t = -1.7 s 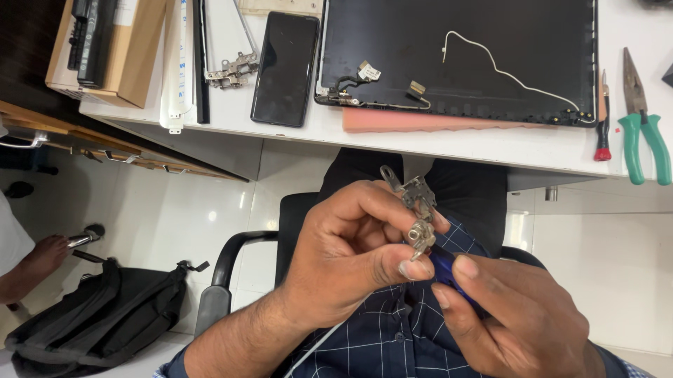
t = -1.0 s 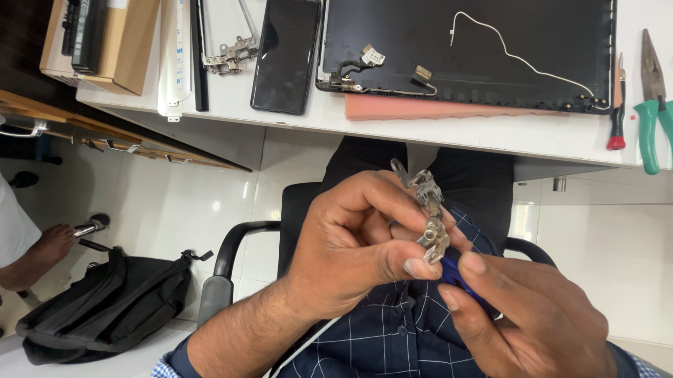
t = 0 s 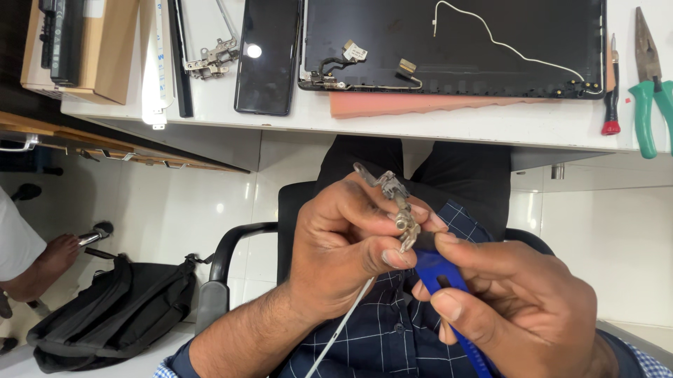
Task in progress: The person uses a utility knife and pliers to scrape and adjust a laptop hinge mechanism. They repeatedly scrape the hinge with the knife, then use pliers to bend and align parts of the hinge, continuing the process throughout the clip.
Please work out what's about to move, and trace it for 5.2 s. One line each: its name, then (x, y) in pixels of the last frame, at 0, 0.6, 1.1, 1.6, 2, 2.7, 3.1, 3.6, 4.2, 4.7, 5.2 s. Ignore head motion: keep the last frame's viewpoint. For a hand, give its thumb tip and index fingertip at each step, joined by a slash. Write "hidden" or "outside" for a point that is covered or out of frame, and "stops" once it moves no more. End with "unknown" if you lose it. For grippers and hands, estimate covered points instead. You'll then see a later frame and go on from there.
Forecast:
metal laptop hinge with long thin arm: (404, 218) (399, 219) (399, 240) (399, 239) (399, 240) (401, 252) (400, 250) (390, 245) (390, 243) (365, 197) (416, 207)
blue utility knife: (452, 299) (463, 302) (456, 308) (478, 312) (490, 306) (485, 314) (494, 309) (480, 310) (472, 310) (471, 305) (495, 249)
left hand: (397, 255)/(387, 237) (394, 252)/(383, 233) (394, 266)/(386, 243) (390, 268)/(382, 248) (393, 269)/(385, 248) (399, 283)/(392, 259) (391, 276)/(386, 255) (390, 278)/(379, 254) (386, 275)/(384, 253) (367, 242)/(356, 226) (409, 253)/(403, 232)
right hand: (453, 294)/(448, 243) (460, 291)/(435, 236) (457, 300)/(436, 247) (470, 277)/(427, 238) (478, 269)/(430, 238) (475, 278)/(427, 252) (479, 263)/(429, 248) (473, 259)/(420, 250) (464, 261)/(417, 242) (479, 259)/(430, 224) (470, 254)/(442, 225)

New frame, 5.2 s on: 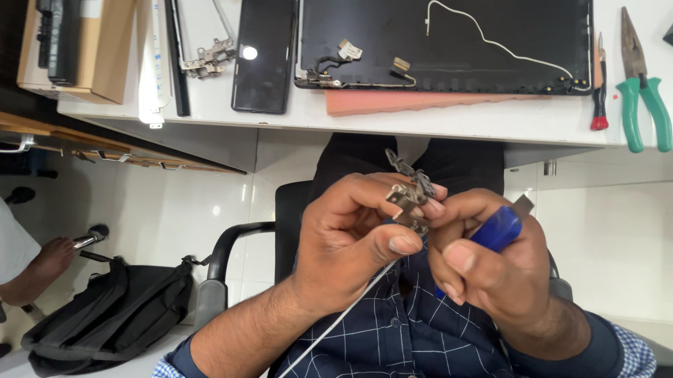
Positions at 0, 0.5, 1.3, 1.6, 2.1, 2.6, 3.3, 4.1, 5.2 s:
metal laptop hinge with long thin arm: (410, 198) (428, 224) (423, 231) (427, 224) (432, 224) (431, 206) (418, 192) (388, 168) (382, 173)
blue utility knife: (488, 239) (490, 244) (503, 249) (511, 258) (517, 254) (515, 259) (500, 217) (476, 246) (475, 251)
left hand: (404, 243)/(398, 223) (428, 264)/(422, 239) (425, 271)/(419, 244) (432, 270)/(423, 237) (435, 269)/(426, 241) (435, 243)/(429, 235) (423, 229)/(435, 211) (397, 206)/(407, 195) (391, 213)/(394, 194)
right hand: (464, 245)/(437, 218) (458, 248)/(437, 240) (463, 256)/(445, 238) (457, 256)/(450, 237) (463, 253)/(454, 242) (462, 231)/(463, 224) (487, 236)/(496, 185) (469, 258)/(489, 200) (462, 252)/(481, 206)

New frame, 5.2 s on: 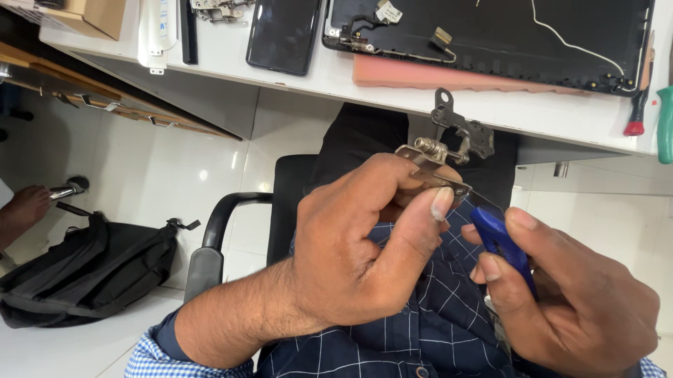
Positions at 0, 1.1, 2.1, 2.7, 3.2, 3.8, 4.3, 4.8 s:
metal laptop hinge with long thin arm: (433, 154) (447, 168) (460, 181) (444, 152) (445, 155) (467, 173) (452, 197) (444, 185)
blue utility knife: (506, 250) (514, 252) (524, 248) (535, 249) (515, 255) (512, 251) (504, 264) (489, 254)
left hand: (440, 200)/(442, 180) (445, 211)/(444, 198) (451, 218)/(446, 212) (443, 193)/(444, 190) (440, 200)/(446, 182) (448, 208)/(448, 188) (442, 208)/(446, 192) (436, 205)/(439, 185)
right hand: (490, 249)/(521, 203) (515, 268)/(513, 208) (535, 269)/(511, 214) (530, 262)/(533, 202) (493, 256)/(502, 205) (517, 265)/(506, 200) (514, 265)/(513, 194) (480, 263)/(512, 201)

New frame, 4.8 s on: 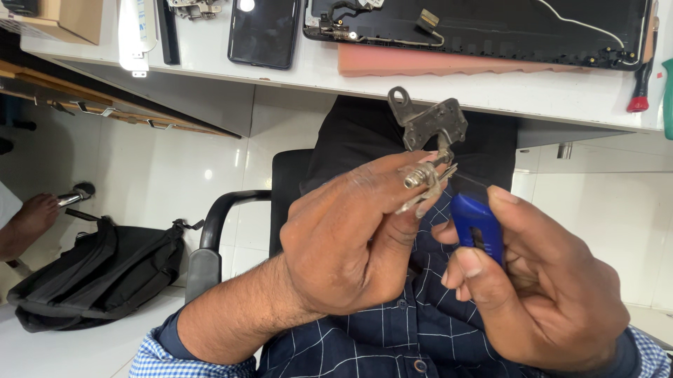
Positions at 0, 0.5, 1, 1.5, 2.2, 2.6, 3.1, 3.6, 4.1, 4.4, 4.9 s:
metal laptop hinge with long thin arm: (426, 174) (414, 149) (411, 144) (414, 146) (431, 159) (415, 158) (427, 156) (406, 158) (394, 162) (400, 168) (401, 177)
blue utility knife: (482, 244) (484, 242) (477, 234) (474, 237) (499, 248) (462, 237) (489, 238) (467, 249) (468, 260) (453, 251) (467, 256)
left hand: (419, 196)/(421, 174) (418, 189)/(419, 168) (416, 187)/(414, 173) (419, 187)/(416, 173) (432, 197)/(430, 183) (420, 185)/(412, 171) (429, 191)/(425, 184) (413, 188)/(405, 177) (410, 190)/(401, 168) (410, 197)/(403, 179) (413, 197)/(410, 176)
right hand: (473, 253)/(503, 187) (467, 247)/(500, 192) (461, 230)/(478, 200) (461, 232)/(474, 194) (509, 262)/(487, 190) (450, 229)/(469, 198) (490, 256)/(483, 191) (474, 261)/(462, 186) (482, 251)/(441, 181) (450, 256)/(461, 180) (467, 267)/(465, 190)

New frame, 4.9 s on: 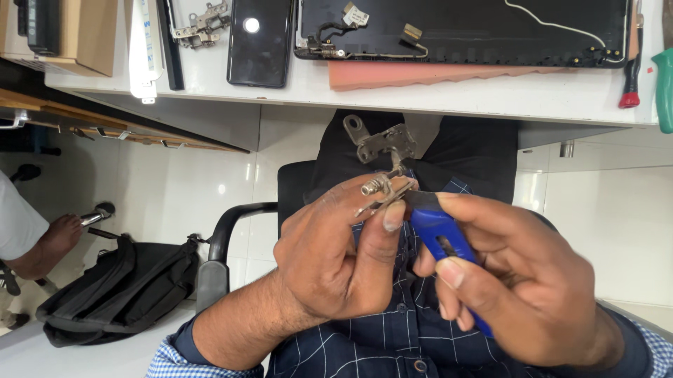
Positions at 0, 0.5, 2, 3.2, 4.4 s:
metal laptop hinge with long thin arm: (382, 185) (378, 177) (368, 191) (374, 194) (430, 182)
blue utility knife: (454, 258) (465, 263) (444, 264) (452, 264) (529, 224)
left hand: (394, 203)/(390, 184) (391, 201)/(387, 182) (381, 223)/(383, 190) (392, 216)/(396, 196) (420, 225)/(435, 223)
right hand: (456, 269)/(449, 194) (473, 254)/(435, 186) (433, 288)/(452, 225) (460, 277)/(454, 205) (471, 235)/(476, 211)

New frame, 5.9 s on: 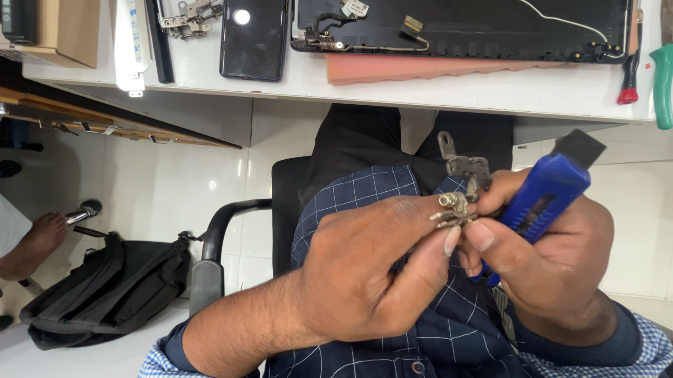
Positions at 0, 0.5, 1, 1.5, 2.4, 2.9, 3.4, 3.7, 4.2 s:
metal laptop hinge with long thin arm: (456, 203) (429, 179) (406, 126) (381, 102) (397, 119) (386, 98) (364, 109) (368, 118) (380, 132)
blue utility knife: (537, 210) (522, 195) outside outside outside (640, 78) stops
green-handled needle-nose pliers: (665, 53) (665, 53) (665, 53) (665, 53) (659, 46) hidden (423, 260) (432, 258) (441, 253)
left hand: (446, 238)/(457, 208) (435, 214)/(440, 186) (405, 170)/(423, 147) (382, 152)/(404, 121) (394, 169)/(392, 139) (383, 150)/(371, 133) (358, 141)/(340, 111) (368, 148)/(347, 125) (370, 155)/(354, 138)
right hand: (480, 224)/(479, 206) (462, 209)/(463, 185) outside outside (663, 62)/outside outside/(658, 156) (493, 299)/(446, 267) (492, 296)/(471, 285) (493, 296)/(476, 286)

